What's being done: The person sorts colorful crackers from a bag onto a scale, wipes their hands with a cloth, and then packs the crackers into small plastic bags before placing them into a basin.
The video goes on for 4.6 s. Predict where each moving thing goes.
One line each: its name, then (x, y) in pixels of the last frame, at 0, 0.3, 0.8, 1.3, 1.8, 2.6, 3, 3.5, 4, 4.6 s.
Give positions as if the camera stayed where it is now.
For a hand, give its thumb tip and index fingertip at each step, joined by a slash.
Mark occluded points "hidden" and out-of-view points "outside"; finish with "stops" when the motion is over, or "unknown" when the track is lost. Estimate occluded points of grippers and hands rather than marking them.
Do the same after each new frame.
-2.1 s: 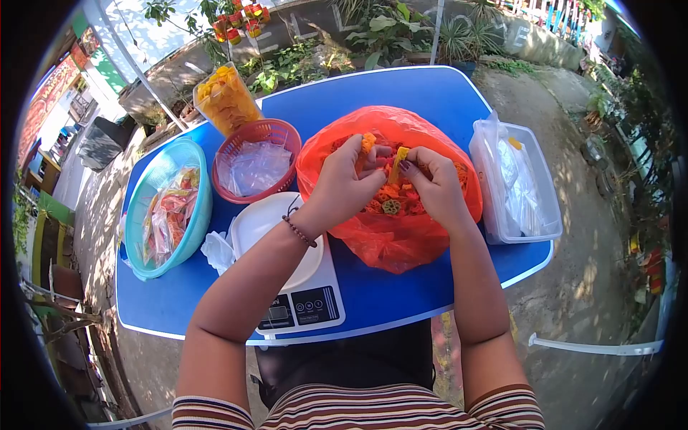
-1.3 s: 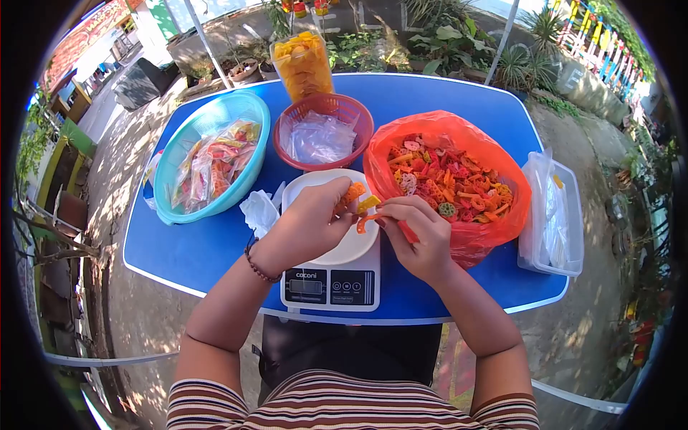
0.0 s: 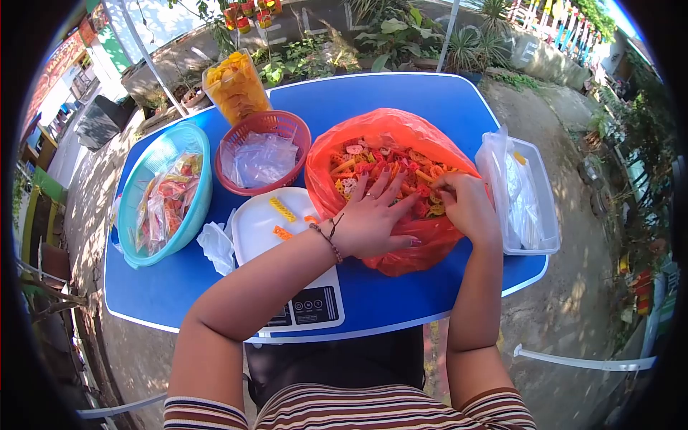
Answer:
small red cracker: hidden hidden (442, 164) (289, 218) (272, 242) stops
small clear zip bag: hidden hidden hidden hidden hidden (215, 198) (212, 210) (222, 217) (255, 196) (296, 105)
left hand: (412, 243)/(413, 193) (407, 237)/(406, 161) (359, 198)/(369, 167) (263, 229)/(267, 207) (249, 235)/(247, 214) (206, 214)/(226, 200) (202, 215)/(224, 199) (222, 227)/(229, 206) (171, 210)/(225, 192) (262, 172)/(265, 140)
right hand: (444, 195)/(436, 185) (435, 175)/(429, 166) (447, 164)/(443, 156) (303, 235)/(293, 228) (284, 230)/(277, 224) (228, 243)/(216, 233) (257, 242)/(240, 233) (252, 240)/(240, 231) (273, 216)/(261, 202) (311, 118)/(309, 94)

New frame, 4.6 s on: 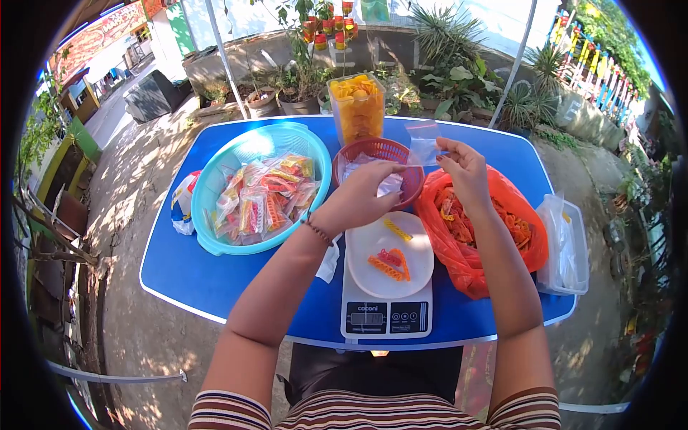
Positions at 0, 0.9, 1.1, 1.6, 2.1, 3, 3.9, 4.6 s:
small clear zip bag: (423, 143) (435, 153) stops
crumpled white cloth: (328, 261) (322, 250) (310, 270) (315, 267) (337, 267) (323, 301) (344, 272) hidden
left hand: (399, 194)/(404, 167) (317, 262)/(310, 255) (312, 259)/(329, 264) (277, 267)/(338, 254) (260, 259)/(336, 232) (286, 307)/(303, 218) (345, 279)/(333, 285) (344, 234)/(337, 216)
right hand: (439, 159)/(437, 138) (351, 278)/(332, 249) (324, 282)/(304, 243) (330, 291)/(316, 270) (354, 282)/(341, 271) (337, 319)/(316, 297) (363, 275)/(358, 269) (386, 181)/(383, 174)

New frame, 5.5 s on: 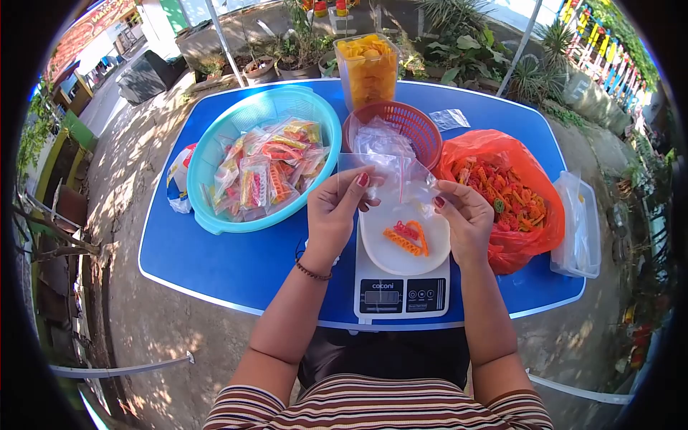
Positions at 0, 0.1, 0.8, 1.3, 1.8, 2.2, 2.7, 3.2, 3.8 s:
yellow ridged cracker: (414, 202) (414, 202) (414, 202) (414, 202) (416, 195) (440, 193) (405, 231) hidden hidden
clear zip bag with red seal: (371, 180) (371, 180) (392, 199) (382, 203) (381, 202) (382, 215) (401, 223) stops
clear zip bag with red seal: (417, 187) (424, 171) (423, 155) stops
left hand: (364, 181)/(372, 169) (365, 182)/(373, 171) (400, 214)/(368, 177) (382, 200)/(379, 195) (380, 194)/(388, 185) (396, 219)/(389, 205) (403, 221)/(404, 208) (408, 224)/(412, 212) (401, 225)/(408, 218)
right hand: (437, 201)/(439, 182) (445, 187)/(448, 169) (436, 201)/(430, 192) (431, 209)/(426, 187) (434, 202)/(429, 193) (456, 198)/(462, 186) (425, 227)/(418, 214) (424, 217)/(425, 216) (415, 223)/(420, 220)

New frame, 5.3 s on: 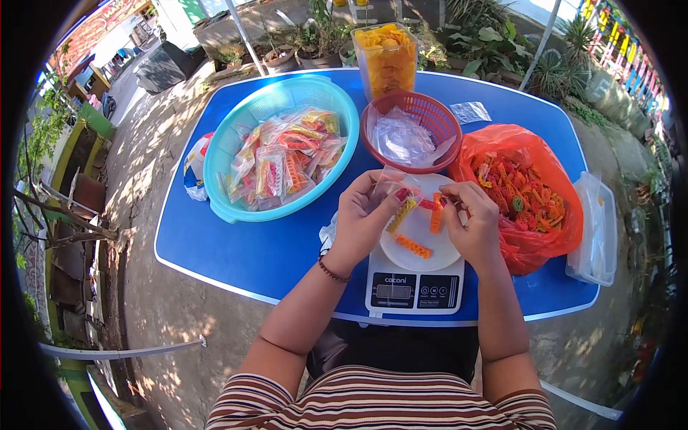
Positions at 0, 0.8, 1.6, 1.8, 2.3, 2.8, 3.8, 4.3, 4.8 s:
yellow ridged cracker: (401, 215) (402, 216) (396, 216) (395, 216) (392, 215) (396, 214) (408, 234) (407, 226) (404, 229)
orange spiral cracker: (414, 247) (414, 247) (414, 247) (414, 247) (400, 238) (422, 212) (404, 217) (394, 221) (395, 229)
orange ridged cracker: (436, 213) (439, 217) (441, 220) (443, 215) (445, 203) (449, 183) (452, 179) (447, 180) (455, 186)
small red cracker: (428, 204) (435, 194) (433, 204) (419, 205) (384, 208) (389, 205) (395, 209) (398, 211) hidden
clear zip bag with red seal: (396, 199) (404, 203) (413, 211) (417, 215) (389, 198) (394, 198) (412, 219) (404, 207) (403, 217)
left hand: (402, 195)/(401, 179) (402, 194)/(405, 183) (424, 224)/(423, 199) (422, 220)/(423, 199) (370, 171)/(388, 168) (389, 182)/(393, 172) (419, 217)/(418, 194) (391, 184)/(405, 182) (408, 201)/(411, 189)
right hand: (449, 203)/(445, 188) (439, 200)/(439, 190) (446, 208)/(446, 200) (438, 214)/(437, 204) (406, 242)/(403, 229) (424, 220)/(418, 200) (432, 214)/(432, 200) (449, 203)/(444, 182) (468, 195)/(479, 175)

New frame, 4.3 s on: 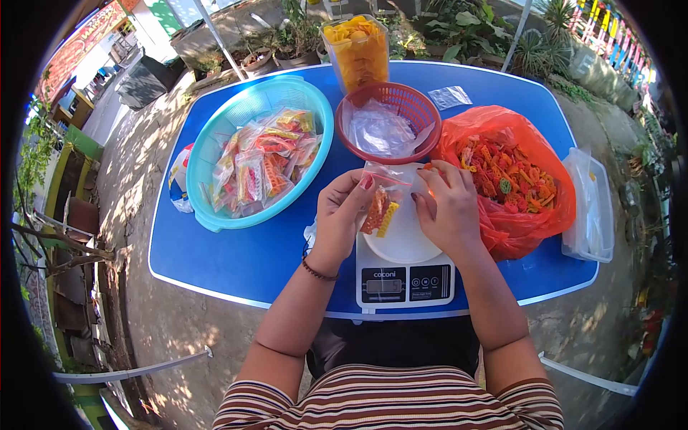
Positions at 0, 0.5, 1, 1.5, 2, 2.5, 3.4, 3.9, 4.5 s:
orange spiral cracker: (373, 215) (376, 223) hidden hidden hidden hidden (389, 219) hidden hidden
orange ridged cracker: (428, 168) (434, 174) (421, 182) (422, 178) (415, 192) (385, 214) (402, 198) (403, 212) hidden
clear zip bag with red seal: (383, 200) (384, 210) (387, 199) (390, 196) (405, 199) (387, 208) (399, 206) (398, 213) (410, 203)
left hand: (367, 178)/(382, 174) (387, 194)/(390, 181) (395, 203)/(387, 183) (394, 203)/(385, 180) (402, 211)/(395, 182) (390, 196)/(393, 180) (389, 199)/(390, 183) (398, 207)/(399, 188) (401, 204)/(406, 191)
right hand: (432, 192)/(425, 171) (448, 182)/(458, 159) (449, 183)/(451, 167) (450, 172)/(445, 173) (427, 195)/(433, 193) (406, 210)/(408, 194) (411, 209)/(419, 195) (413, 211)/(420, 201) (417, 204)/(423, 204)

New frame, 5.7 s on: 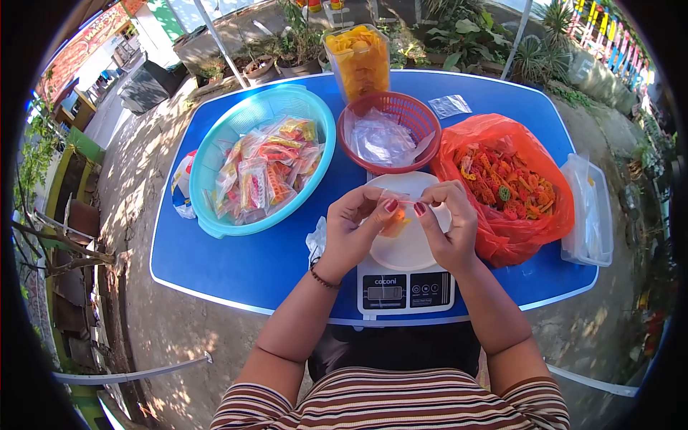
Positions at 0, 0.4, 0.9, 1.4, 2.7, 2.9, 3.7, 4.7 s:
orange ridged cracker: (396, 218) (394, 221) (390, 198) hidden hidden hidden hidden hidden
clear zip bag with red seal: (397, 213) (395, 217) (393, 191) (270, 136) hidden hidden hidden hidden
left hand: (391, 204)/(395, 197) (391, 210)/(395, 204) (376, 200)/(359, 178) (332, 197)/(262, 168) (485, 174)/(492, 165) (486, 174)/(490, 166) (491, 168)/(491, 150) (489, 158)/(494, 147)
right hand: (421, 209)/(426, 205) (418, 218)/(421, 213) (395, 208)/(413, 168) (271, 149)/(265, 126) (523, 191)/(521, 190) (535, 187)/(535, 181) (514, 174)/(515, 156) (510, 178)/(510, 163)

